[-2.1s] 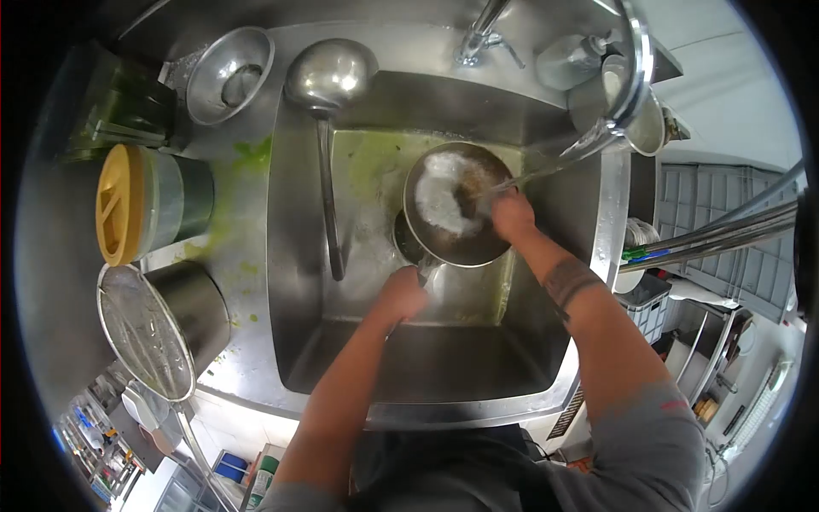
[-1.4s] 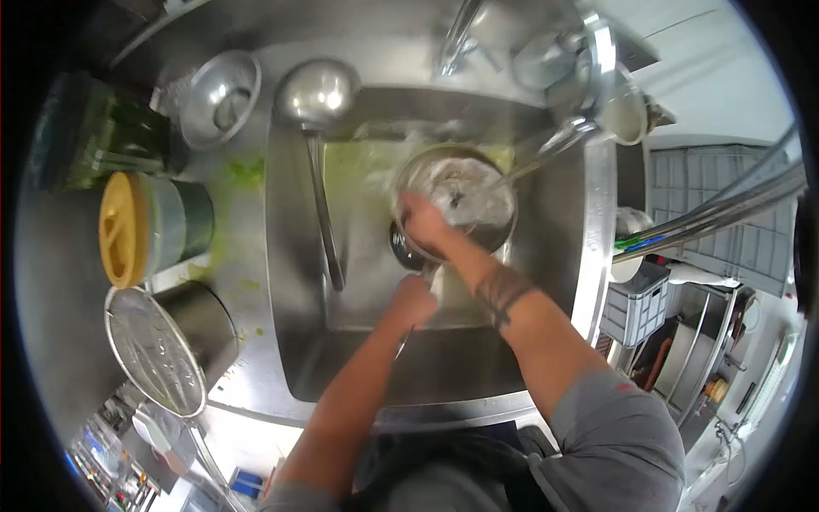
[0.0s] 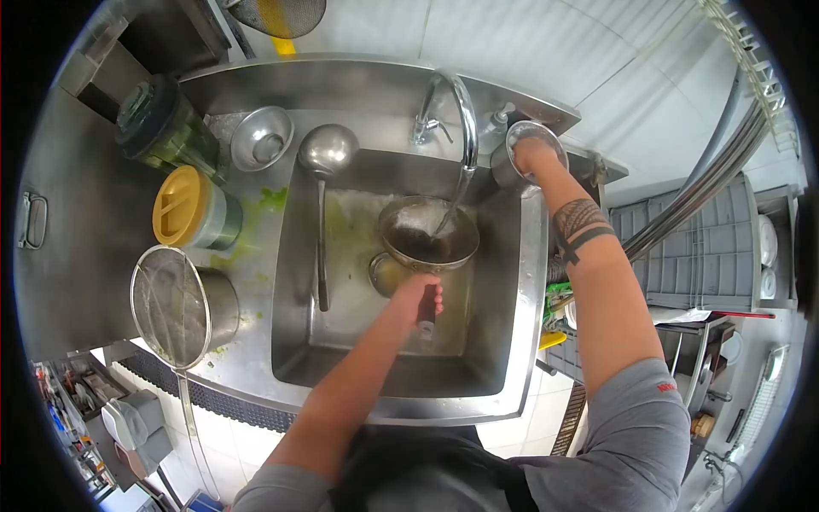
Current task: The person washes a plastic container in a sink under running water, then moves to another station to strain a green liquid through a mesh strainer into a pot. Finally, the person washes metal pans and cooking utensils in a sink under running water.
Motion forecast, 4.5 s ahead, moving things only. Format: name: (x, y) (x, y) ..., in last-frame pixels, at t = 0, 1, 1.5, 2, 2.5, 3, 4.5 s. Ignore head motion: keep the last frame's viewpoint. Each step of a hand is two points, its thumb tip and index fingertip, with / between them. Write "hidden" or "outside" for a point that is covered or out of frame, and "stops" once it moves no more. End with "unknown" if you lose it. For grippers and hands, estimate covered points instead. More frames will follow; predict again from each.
dark scouring pad: hidden (527, 134) (546, 137) (525, 154) (559, 147) (401, 243) (423, 245)
light blue cleaning cloth: hidden (544, 171) (524, 151) stops
left hand: (439, 278)/(436, 283) (439, 281)/(437, 284) (433, 283)/(432, 287) (430, 285)/(429, 288) (427, 288)/(424, 291) (412, 306)/(406, 303) (408, 310)/(405, 307)
right hand: (522, 163)/(523, 157) (532, 137)/(536, 134) (551, 138)/(558, 129) (532, 159)/(524, 150) (554, 148)/(554, 148) (385, 257)/(382, 244) (393, 245)/(393, 243)

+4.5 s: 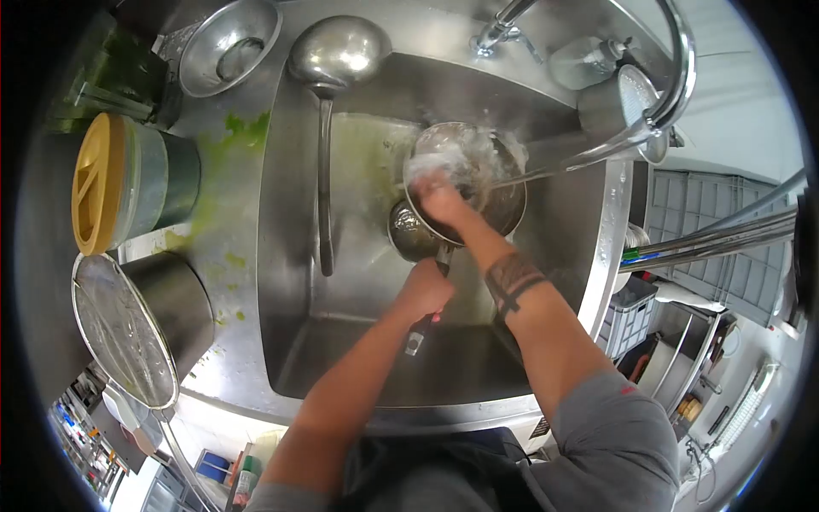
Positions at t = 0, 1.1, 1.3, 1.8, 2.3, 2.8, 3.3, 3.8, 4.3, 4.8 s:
dark scouring pad: (458, 191) (457, 191) (499, 196) hidden hidden hidden hidden hidden hidden hidden
left hand: (448, 289)/(443, 284) (453, 286)/(446, 281) (460, 284)/(451, 279) (469, 282)/(462, 287) (457, 280)/(453, 284) (456, 287)/(449, 282) (462, 284)/(453, 275) (450, 286)/(444, 279) (450, 284)/(441, 275) (457, 284)/(452, 280)
right hand: (419, 189)/(418, 185) (440, 216)/(435, 208) (487, 211)/(483, 202) (409, 185)/(407, 178) (403, 151)/(409, 144) (501, 171)/(504, 165) (485, 227)/(501, 220) (418, 213)/(429, 222) (408, 197)/(409, 189) (402, 200)/(405, 184)

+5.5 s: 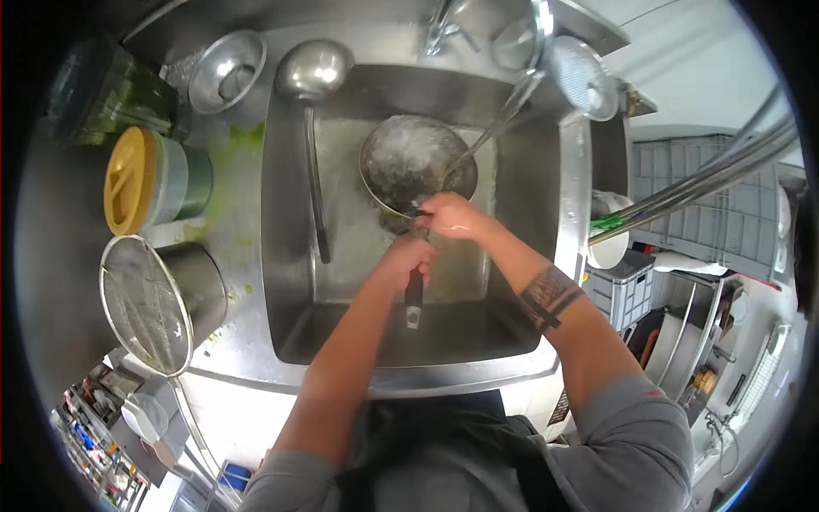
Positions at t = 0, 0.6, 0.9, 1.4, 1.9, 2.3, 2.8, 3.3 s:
metal frying pan with dark handle: (418, 166) (405, 145) (400, 156) (398, 152) (439, 198) (439, 191) (441, 213) (409, 196)
left hand: (437, 246)/(428, 252) (447, 119)/(472, 126) (449, 123)/(465, 119) (460, 96)/(474, 96) (447, 302)/(429, 304) (430, 311)/(414, 310) (421, 335)/(406, 330) (399, 315)/(392, 309)
right hand: (415, 225)/(422, 215) (506, 96)/(498, 93) (439, 92)/(427, 103) (476, 100)/(444, 104) (479, 119)/(477, 125) (463, 213)/(468, 223) (473, 192)/(483, 197) (483, 112)/(467, 110)

